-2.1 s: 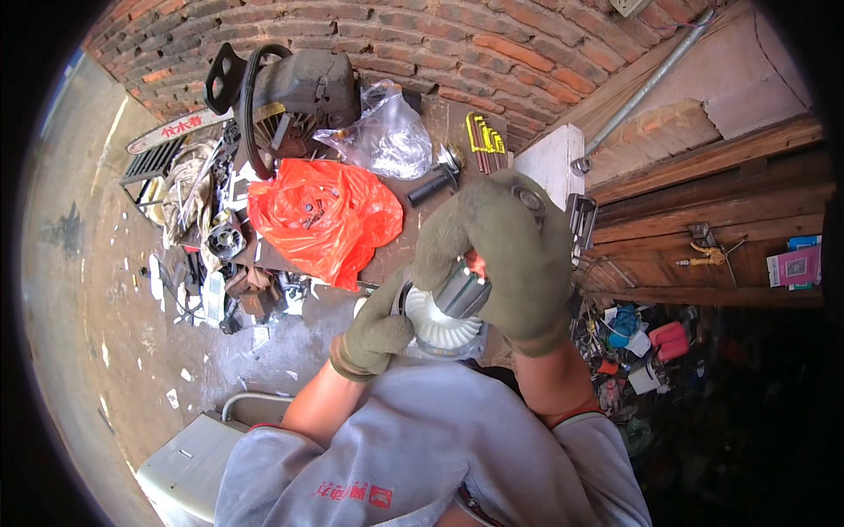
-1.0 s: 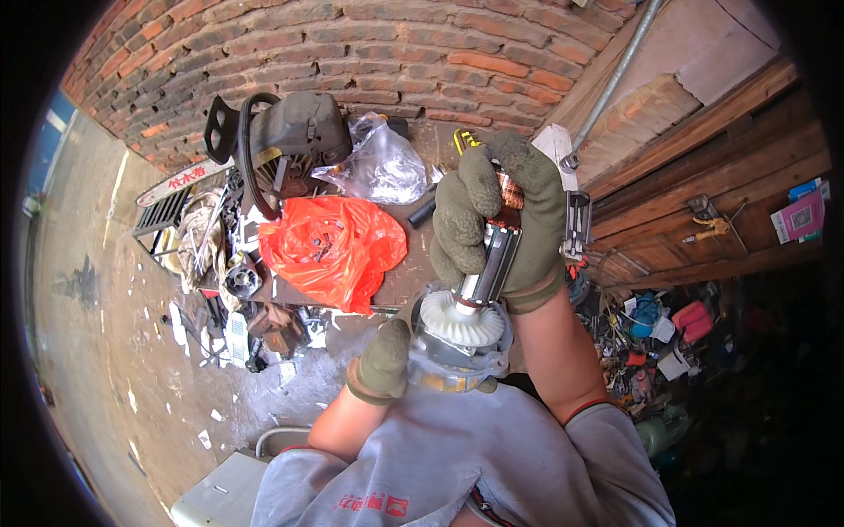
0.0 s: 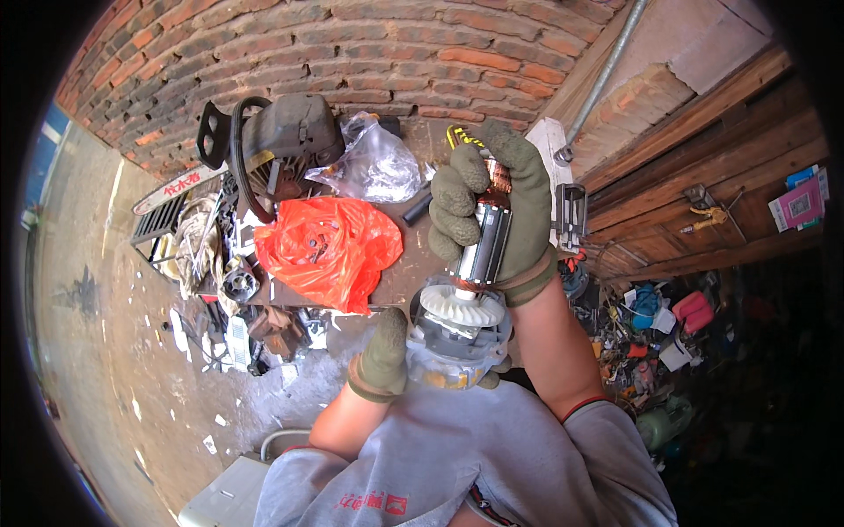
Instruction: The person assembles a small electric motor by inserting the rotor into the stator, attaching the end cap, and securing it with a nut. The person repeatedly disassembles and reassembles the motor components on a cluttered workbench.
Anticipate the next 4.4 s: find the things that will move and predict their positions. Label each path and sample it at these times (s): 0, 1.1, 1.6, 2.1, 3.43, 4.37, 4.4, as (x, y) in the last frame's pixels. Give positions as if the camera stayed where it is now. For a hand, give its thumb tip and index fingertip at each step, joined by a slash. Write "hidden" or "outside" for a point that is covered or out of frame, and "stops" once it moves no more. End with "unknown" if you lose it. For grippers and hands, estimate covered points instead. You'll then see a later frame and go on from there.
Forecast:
motor rotor with copper windings and white fan: (483, 245) (514, 233) (519, 224) (515, 270) (503, 241) (505, 231) (506, 232)
left hand: (376, 311)/(473, 280) (391, 319)/(470, 278) (386, 304)/(471, 268) (406, 303)/(484, 267) (395, 279)/(496, 280) (386, 265)/(512, 292) (387, 265)/(511, 291)
right hand: (500, 123)/(486, 177) (553, 115)/(539, 169) (563, 120)/(546, 167) (569, 134)/(526, 207) (533, 115)/(498, 161) (530, 107)/(509, 160) (532, 108)/(509, 162)

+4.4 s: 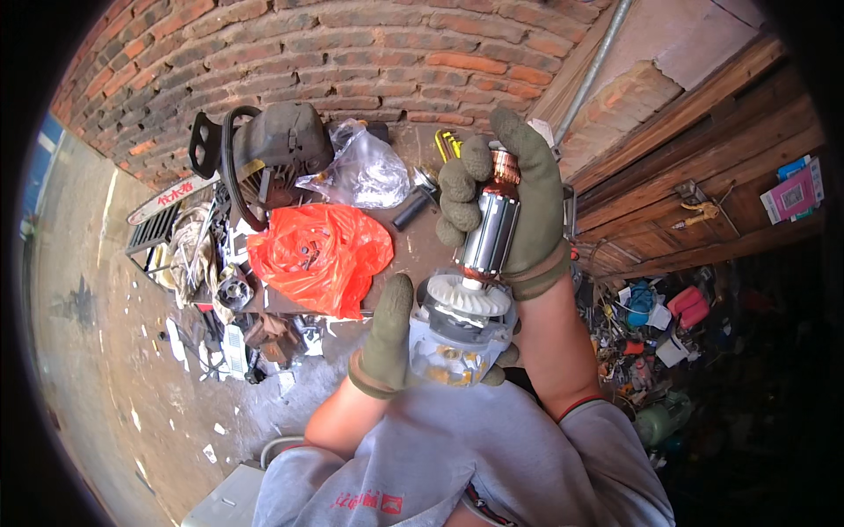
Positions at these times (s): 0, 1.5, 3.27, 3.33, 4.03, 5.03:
motor rotor with copper windings and white fan: (489, 233) (511, 218) (457, 285) (453, 285) (427, 295) (404, 309)
grey cast metal end housing: (458, 340) (452, 319) (405, 261) stops
thin copper-coloured hex key: (453, 228) (453, 228) (453, 228) (453, 228) (453, 228) (467, 270)
left hand: (374, 269)/(498, 292) (400, 297)/(471, 266) (479, 318)/(456, 256) (477, 307)/(454, 254) (448, 302)/(418, 266) (414, 308)/(394, 278)
right hand: (513, 110)/(490, 164) (557, 125)/(524, 148) (490, 288)/(466, 276) (485, 289)/(457, 274) (459, 236)/(463, 230) (478, 292)/(471, 273)

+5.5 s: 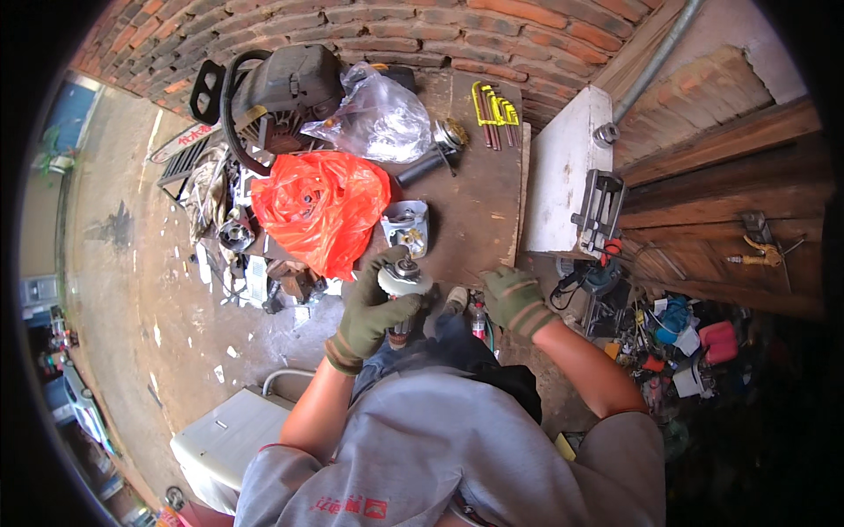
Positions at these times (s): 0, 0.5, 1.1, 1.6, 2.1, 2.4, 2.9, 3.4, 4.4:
motor rotor with copper windings and white fan: (402, 295) (407, 301) (421, 324) (419, 327) (421, 328) (421, 329) (419, 333) (420, 334) (422, 343)
thin copper-coloured hex key: (477, 277) (456, 302) (456, 298) (454, 288) (457, 301) (458, 303) (454, 309) (460, 304) (447, 307)
left hand: (412, 302)/(403, 255) (415, 311)/(407, 258) (404, 283)/(424, 269) (402, 279)/(430, 268) (401, 279)/(435, 272) (397, 276)/(433, 268) (396, 279)/(430, 269) (396, 290)/(429, 277) (414, 301)/(442, 300)
right hand: (487, 289)/(485, 278) (468, 310)/(453, 293) (463, 303)/(453, 292) (460, 308)/(450, 295) (461, 309)/(452, 297) (465, 306)/(454, 293) (463, 310)/(451, 297) (473, 311)/(470, 296) (447, 310)/(442, 296)

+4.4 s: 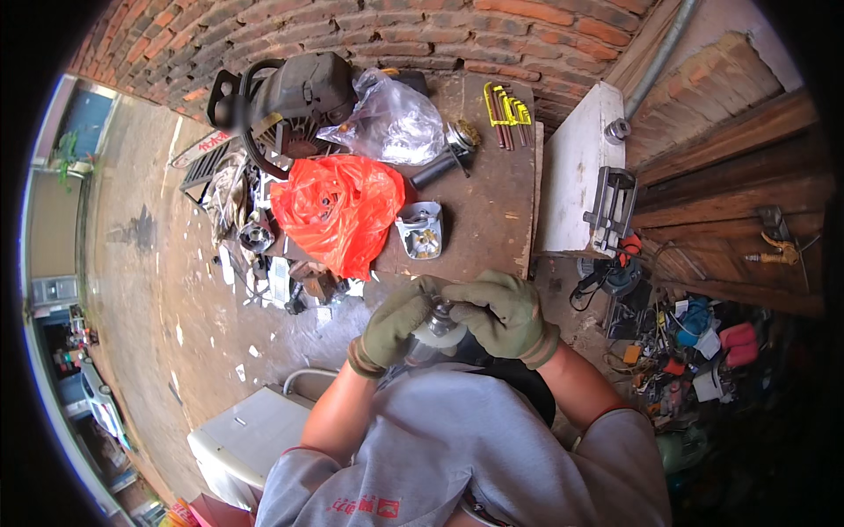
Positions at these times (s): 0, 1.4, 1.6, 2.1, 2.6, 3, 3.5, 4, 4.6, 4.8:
motor rotor with copper windings and white fan: (431, 340) (389, 279) (384, 261) (395, 209) (384, 186) (412, 210) (393, 211) (368, 200) stops
grey cast metal end housing: (421, 229) (421, 229) (421, 229) (423, 240) stops
thin copper-coloured hex key: (446, 300) (492, 221) (471, 208) (448, 203) (447, 201) (444, 202) (440, 207) stops
left hand: (422, 298)/(453, 298) (383, 250)/(406, 253) (382, 234)/(401, 238) (418, 209)/(408, 213) (408, 233)/(414, 215) (406, 238)/(420, 218) (404, 225)/(415, 216) (396, 243)/(412, 224) (399, 240)/(415, 221) (397, 239)/(412, 215)
right hand: (455, 307)/(450, 293) (482, 221)/(483, 219) (457, 208)/(454, 212) (436, 209)/(434, 207) (437, 204)/(433, 206) (434, 208)/(431, 210) (431, 212)/(432, 212) (435, 209)/(434, 210) stops

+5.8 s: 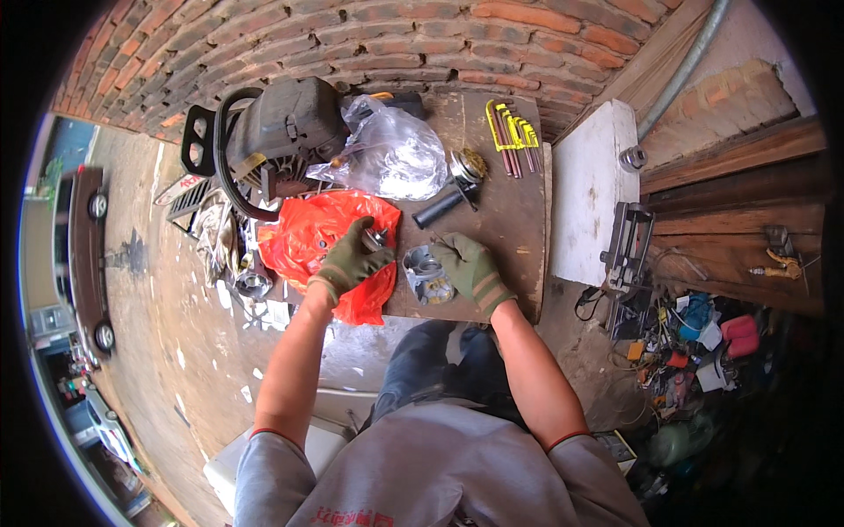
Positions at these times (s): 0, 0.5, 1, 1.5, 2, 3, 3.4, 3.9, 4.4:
motor rotor with copper windings and white fan: (372, 242) (356, 263) stops
grey cast metal end housing: (429, 273) (428, 271) (422, 285) (454, 359) (477, 366) (476, 375) (478, 376) (477, 375) (476, 369)
thin copper-coloured hex key: (440, 242) (448, 244) (461, 267) (498, 312) (502, 364) (478, 359) (477, 377) (479, 386) (478, 392)
left hand: (386, 256)/(372, 224) (427, 290)/(403, 269) (436, 309)/(415, 261) (454, 415)/(449, 300) (482, 419)/(458, 305) (477, 431)/(459, 313) (478, 430)/(468, 317) (479, 430)/(469, 315) (484, 427)/(473, 312)
right hand: (431, 250)/(433, 244) (440, 247)/(439, 243) (447, 270)/(442, 269) (496, 336)/(487, 320) (522, 406)/(509, 378) (518, 374)/(499, 352) (529, 388)/(520, 374) (525, 398)/(521, 385) (526, 407)/(488, 384)

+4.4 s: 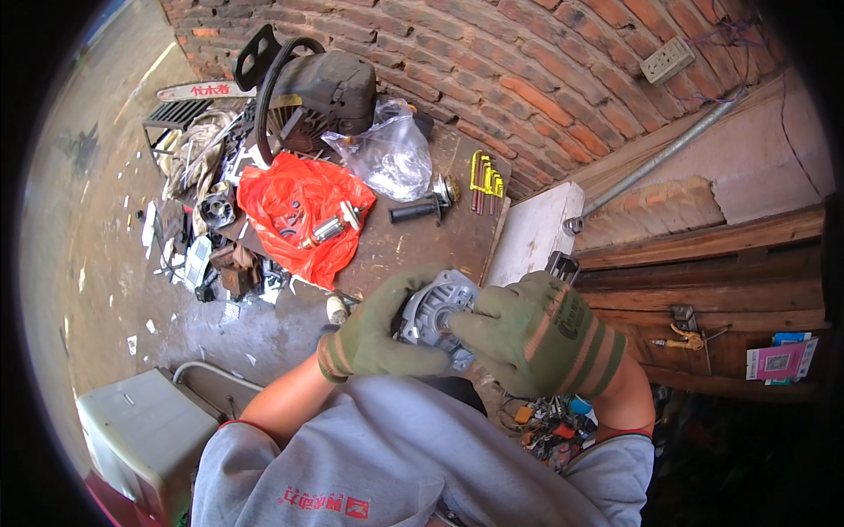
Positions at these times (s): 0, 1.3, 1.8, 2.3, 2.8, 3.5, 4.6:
grey cast metal end housing: (442, 319) (446, 322) (444, 324) (437, 325) (428, 325) (424, 331) (410, 328)
thin copper-coloured hex key: (448, 329) (456, 319) (454, 331) (447, 313) (496, 301) (458, 317) (443, 316)
left hand: (441, 370)/(447, 276) (440, 369)/(450, 279) (436, 370)/(443, 274) (430, 367)/(438, 273) (417, 352)/(420, 268) (405, 345)/(413, 277) (388, 326)/(390, 275)
right hand: (485, 350)/(460, 321) (490, 330)/(493, 321) (488, 343)/(474, 323) (484, 335)/(475, 316) (488, 329)/(486, 285) (444, 331)/(442, 302) (424, 322)/(423, 303)

